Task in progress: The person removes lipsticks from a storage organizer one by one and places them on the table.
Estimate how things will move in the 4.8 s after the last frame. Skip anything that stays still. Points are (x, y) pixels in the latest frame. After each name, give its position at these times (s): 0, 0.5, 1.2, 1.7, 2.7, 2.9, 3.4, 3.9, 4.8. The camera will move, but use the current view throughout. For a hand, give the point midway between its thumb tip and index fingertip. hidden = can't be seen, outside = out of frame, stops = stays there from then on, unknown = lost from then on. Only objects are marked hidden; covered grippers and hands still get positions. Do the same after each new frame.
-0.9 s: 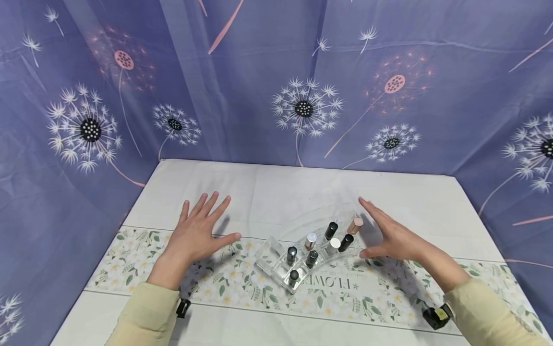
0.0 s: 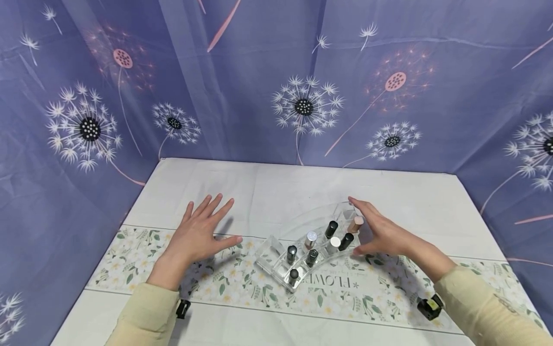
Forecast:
clear curved lipstick organizer: (308, 252) (307, 251) (307, 251) (306, 251) (306, 249) (305, 248) (302, 246) (301, 245) (298, 241)
right hand: (352, 223) (351, 224) (351, 225) (352, 230) (353, 236) (354, 236) (352, 238) (351, 240) (348, 242)

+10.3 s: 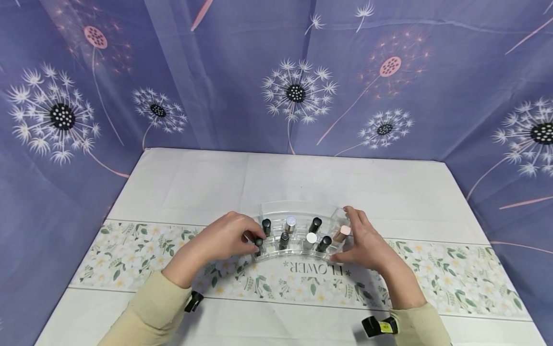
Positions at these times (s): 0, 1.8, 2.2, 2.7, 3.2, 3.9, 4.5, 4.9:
black lipstick with silver band: (258, 247) (256, 224) (251, 204) (251, 187) (253, 175) stops
left hand: (264, 246) (258, 222) (253, 201) (255, 184) (257, 170) stops

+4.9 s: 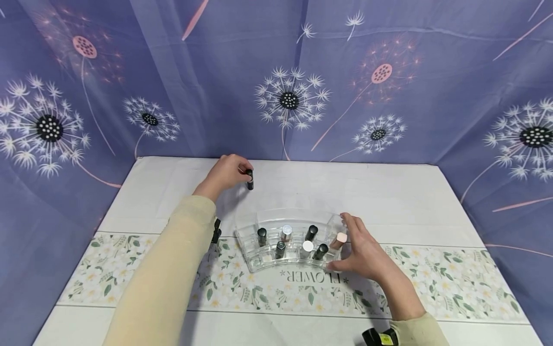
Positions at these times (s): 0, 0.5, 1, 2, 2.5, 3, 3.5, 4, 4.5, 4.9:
left hand: (254, 175) (254, 175) (253, 172) (248, 179) (249, 201) (258, 220) (264, 233) (267, 237) stops

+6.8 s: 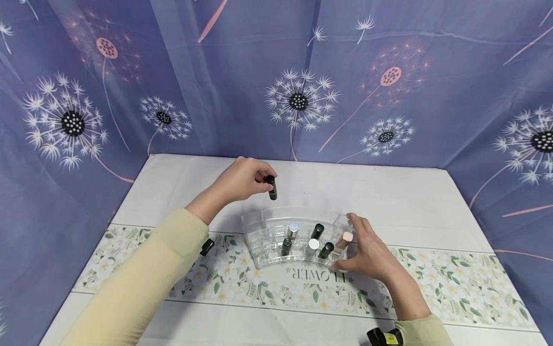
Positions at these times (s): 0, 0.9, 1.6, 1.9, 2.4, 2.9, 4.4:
left hand: (277, 183) (278, 173) (278, 173) (278, 173) (279, 173) (279, 172) (279, 193)

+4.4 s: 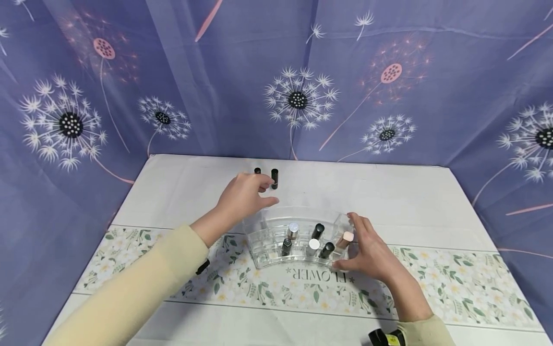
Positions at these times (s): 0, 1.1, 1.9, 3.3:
left hand: (279, 193) (282, 234) (289, 246) (293, 244)

